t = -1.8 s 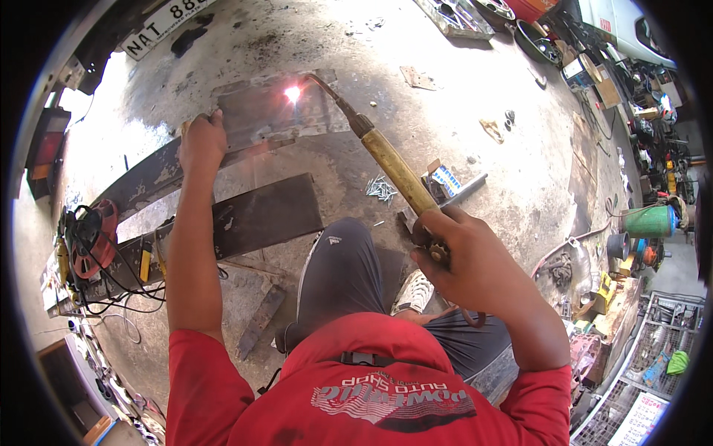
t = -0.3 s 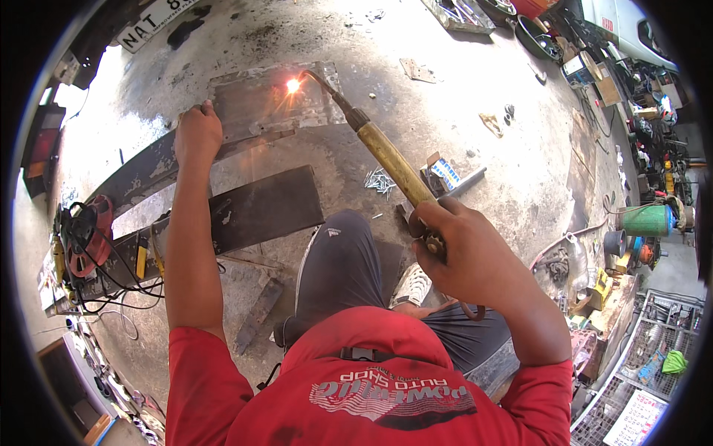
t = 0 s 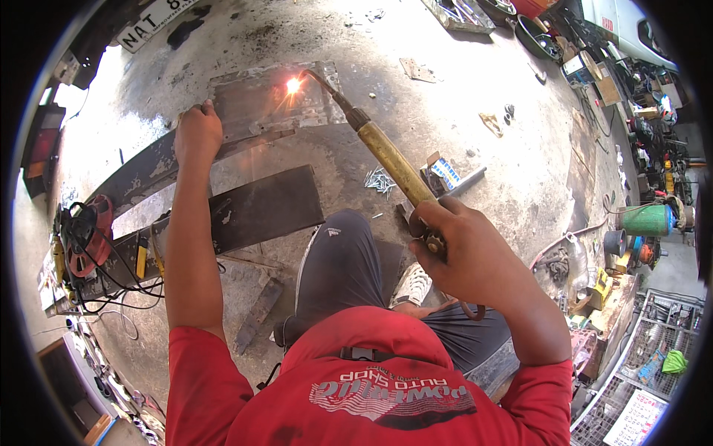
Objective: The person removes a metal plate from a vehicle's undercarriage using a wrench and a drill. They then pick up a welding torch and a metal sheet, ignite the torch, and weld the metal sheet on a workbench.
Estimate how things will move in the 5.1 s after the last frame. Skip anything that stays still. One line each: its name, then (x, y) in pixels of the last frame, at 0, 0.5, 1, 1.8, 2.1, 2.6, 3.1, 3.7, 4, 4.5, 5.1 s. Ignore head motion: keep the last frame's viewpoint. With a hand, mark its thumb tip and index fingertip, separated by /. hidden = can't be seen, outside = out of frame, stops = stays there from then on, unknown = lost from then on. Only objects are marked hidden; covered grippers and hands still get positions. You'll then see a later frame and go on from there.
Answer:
brass-handled welding torch: (389, 159) (387, 160) (389, 160) (479, 114) (445, 143) (405, 153) (473, 153) (416, 176) (410, 180) (399, 180) (399, 179)
rectangular metal sheet: (276, 99) (276, 99) (277, 81) (280, 53) (281, 98) stops
right hand: (422, 246)/(424, 228) (419, 246)/(422, 229) (420, 244)/(422, 228) (470, 231)/(479, 212) (454, 246)/(462, 229) (425, 239)/(432, 224) (469, 254)/(478, 238) (437, 273)/(445, 258) (436, 277)/(444, 264) (431, 277)/(435, 262) (430, 277)/(434, 259)

